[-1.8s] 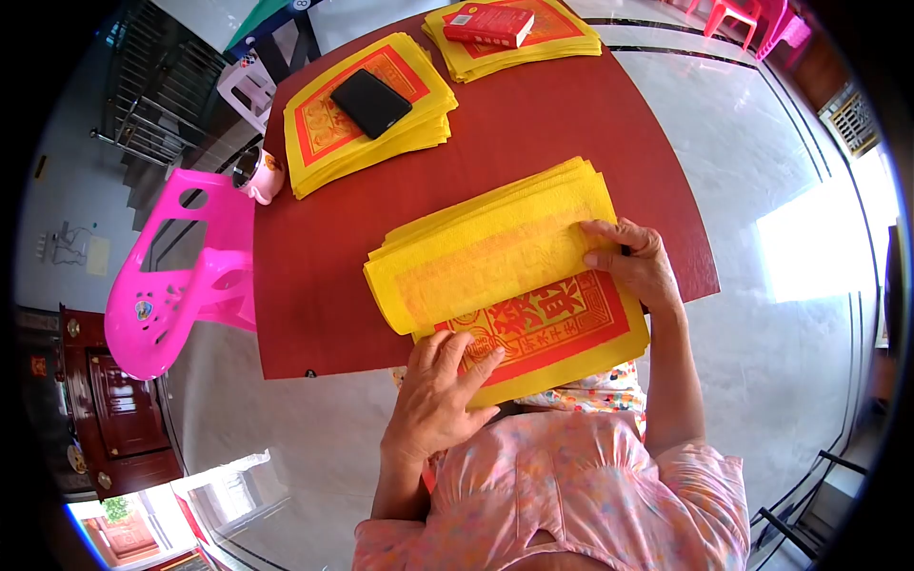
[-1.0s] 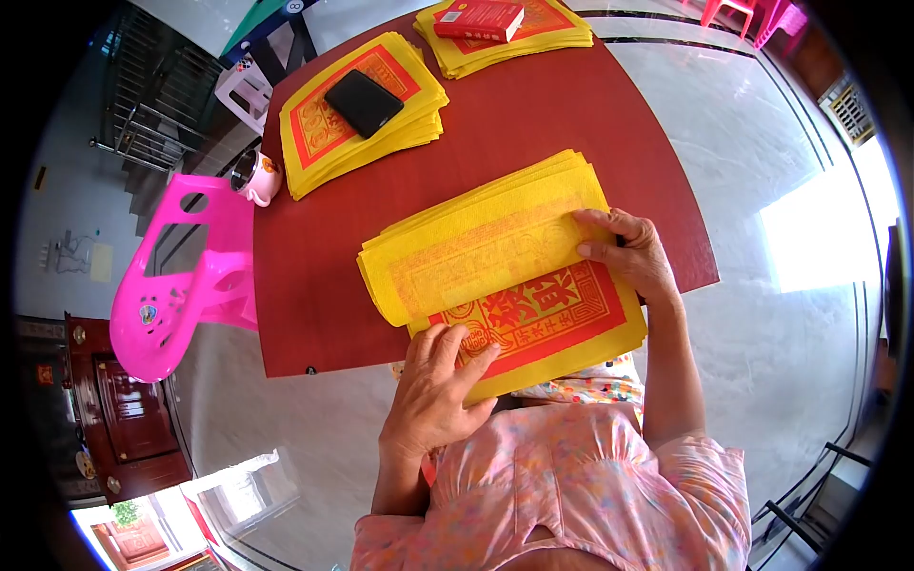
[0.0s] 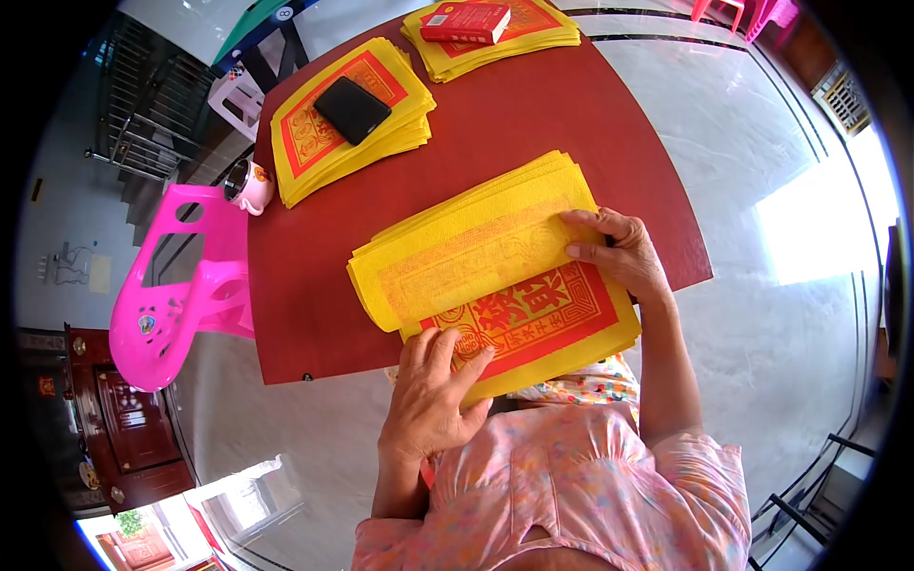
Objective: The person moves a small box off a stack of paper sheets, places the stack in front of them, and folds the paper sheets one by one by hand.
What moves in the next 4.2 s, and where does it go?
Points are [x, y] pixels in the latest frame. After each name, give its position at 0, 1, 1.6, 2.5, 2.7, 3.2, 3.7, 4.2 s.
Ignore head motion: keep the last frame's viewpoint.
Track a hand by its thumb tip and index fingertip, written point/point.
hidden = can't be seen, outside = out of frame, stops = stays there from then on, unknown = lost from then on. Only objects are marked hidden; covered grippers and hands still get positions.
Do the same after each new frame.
left hand: [483, 401]/[489, 351] [444, 393]/[445, 356] [416, 368]/[409, 358] [367, 324]/[349, 308] [429, 356]/[418, 334] [489, 409]/[503, 353] [489, 405]/[499, 354] [477, 395]/[483, 357]
right hand: [566, 249]/[561, 216] [569, 247]/[561, 217] [585, 233]/[566, 222] [575, 238]/[570, 217] [575, 221]/[591, 167] [573, 227]/[567, 199] stops

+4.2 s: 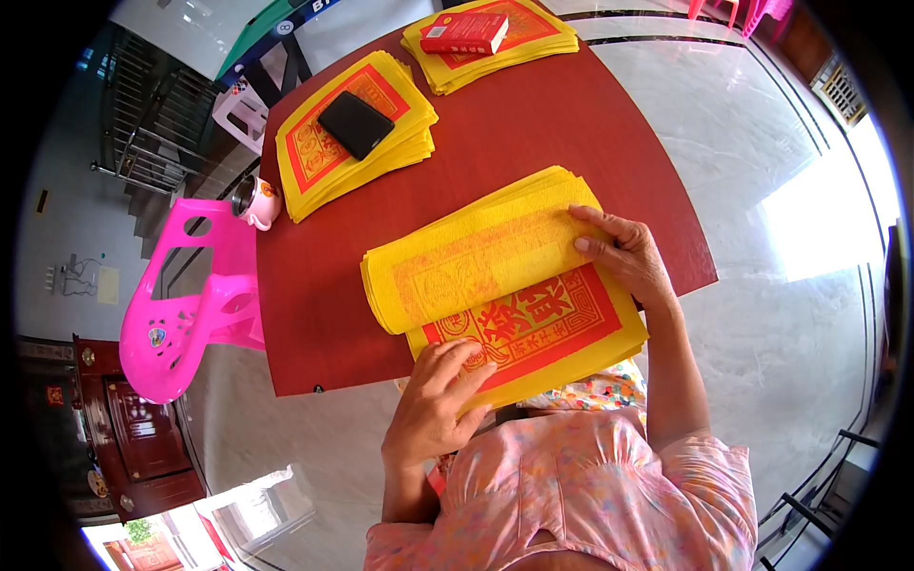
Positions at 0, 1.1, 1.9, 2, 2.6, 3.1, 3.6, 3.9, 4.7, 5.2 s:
left hand: [485, 404]/[490, 366] [400, 337]/[392, 341] [478, 383]/[473, 356] [501, 407]/[499, 362] [501, 411]/[514, 359] [499, 412]/[513, 361] [494, 402]/[502, 364] [440, 399]/[440, 369] [395, 347]/[389, 348] [373, 322]/[368, 320]
right hand: [577, 241]/[569, 212] [644, 196]/[581, 220] [582, 220]/[593, 178] [583, 221]/[592, 178] [582, 226]/[570, 210] [581, 227]/[570, 211] [581, 227]/[570, 211] [582, 227]/[571, 212] [640, 199]/[580, 218] [582, 245]/[574, 233]

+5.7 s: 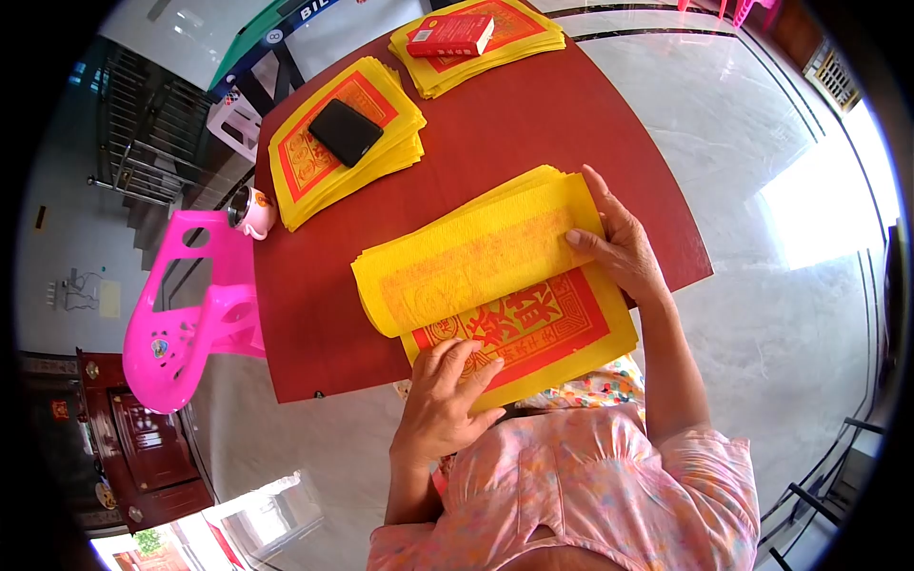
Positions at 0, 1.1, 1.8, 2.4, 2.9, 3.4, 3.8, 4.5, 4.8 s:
left hand: [496, 412]/[500, 363] [493, 410]/[505, 362] [488, 404]/[488, 363] [425, 390]/[411, 381] [396, 361]/[389, 357] [374, 334]/[367, 337] [491, 407]/[491, 366] [495, 409]/[504, 362] [492, 410]/[499, 364]
right hand: [568, 229]/[582, 171] [568, 230]/[567, 195] [568, 230]/[563, 201] [570, 233]/[559, 214] [622, 196]/[568, 213] [571, 244]/[563, 234] [571, 228]/[576, 179] [569, 232]/[563, 203] [569, 233]/[563, 204]

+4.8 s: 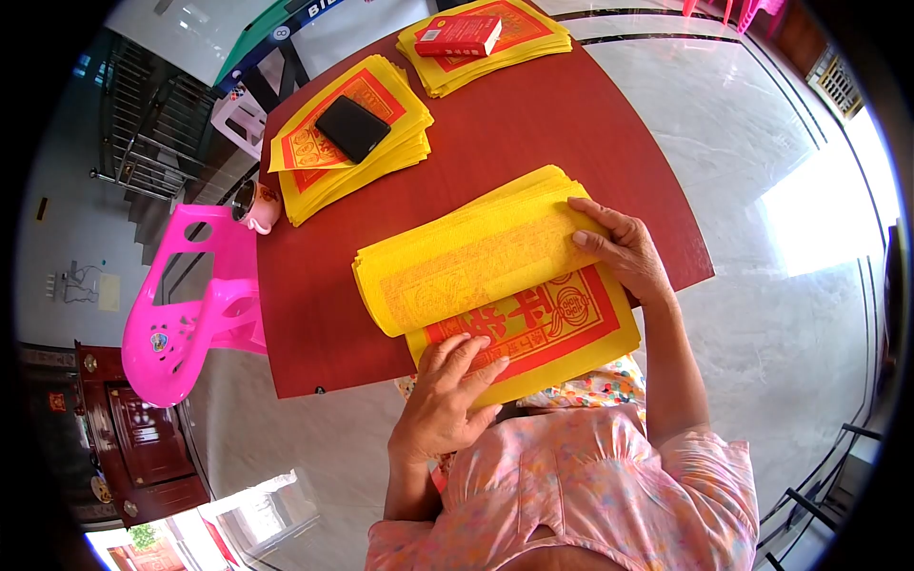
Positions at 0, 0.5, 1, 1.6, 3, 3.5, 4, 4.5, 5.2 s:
left hand: [494, 407]/[503, 361] [494, 409]/[499, 364] [498, 403]/[510, 355] [497, 406]/[505, 358] [418, 365]/[411, 356] [387, 317]/[382, 314] [485, 390]/[485, 359] [506, 404]/[509, 357] [504, 401]/[515, 353]
right hand: [574, 232]/[568, 204] [574, 232]/[567, 205] [575, 232]/[568, 205] [575, 232]/[568, 205] [605, 210]/[570, 211] [587, 234]/[570, 229] [576, 231]/[585, 174] [576, 232]/[581, 179] [575, 234]/[578, 183]

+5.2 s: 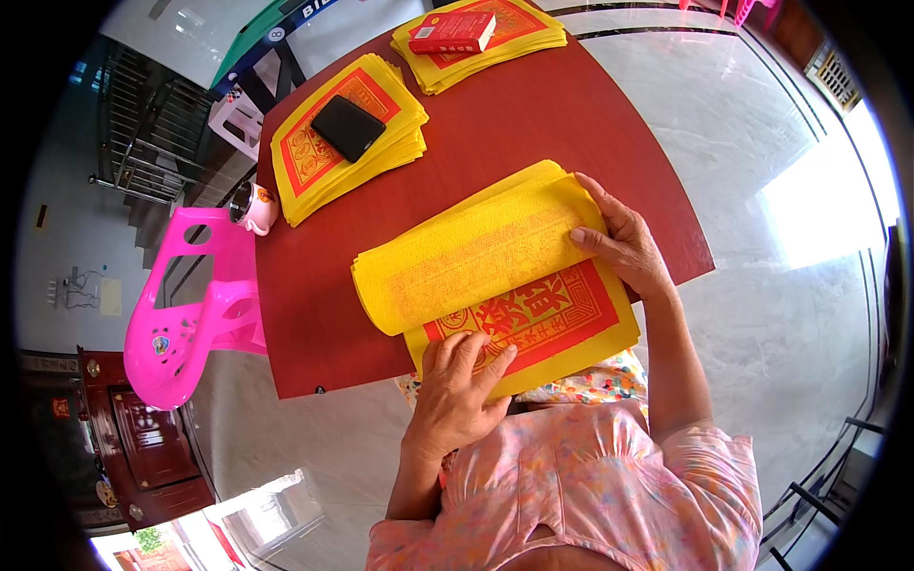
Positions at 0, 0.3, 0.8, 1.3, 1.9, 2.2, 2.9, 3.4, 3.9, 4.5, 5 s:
left hand: [503, 399]/[513, 350] [502, 400]/[512, 349] [489, 398]/[492, 359] [428, 377]/[419, 364] [392, 323]/[388, 320] [372, 320]/[355, 306] [506, 401]/[511, 353] [505, 400]/[512, 351] unknown
right hand: [571, 229]/[575, 178] [572, 229]/[574, 179] [573, 223]/[581, 169] [576, 228]/[562, 210] [616, 196]/[570, 213] [576, 237]/[568, 226] [573, 226]/[581, 170] [573, 227]/[578, 173] unknown

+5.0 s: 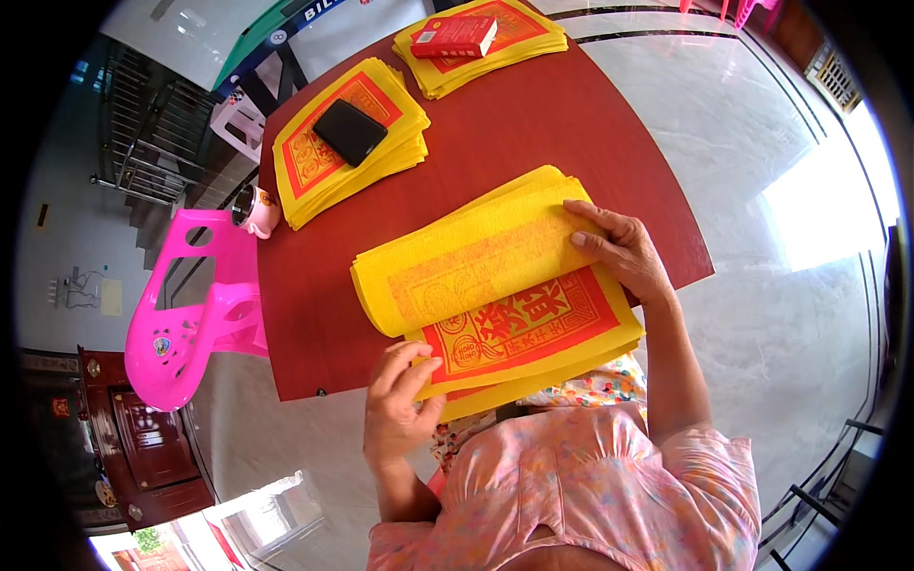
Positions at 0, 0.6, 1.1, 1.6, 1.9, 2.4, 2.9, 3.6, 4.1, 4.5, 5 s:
left hand: [438, 391]/[437, 362] [402, 345]/[396, 343] [381, 331]/[378, 338] [512, 408]/[513, 365] [508, 409]/[517, 357] [509, 414]/[521, 365] [507, 409]/[529, 388] [506, 415]/[514, 377] [502, 411]/[510, 370] [498, 409]/[504, 370] [433, 390]/[427, 371]
right hand: [573, 232]/[564, 207] [596, 212]/[569, 211] [577, 242]/[567, 229] [575, 231]/[581, 177] [575, 232]/[578, 179] [574, 233]/[575, 188] [574, 234]/[569, 194] [573, 234]/[569, 194] [574, 233]/[568, 197] stops

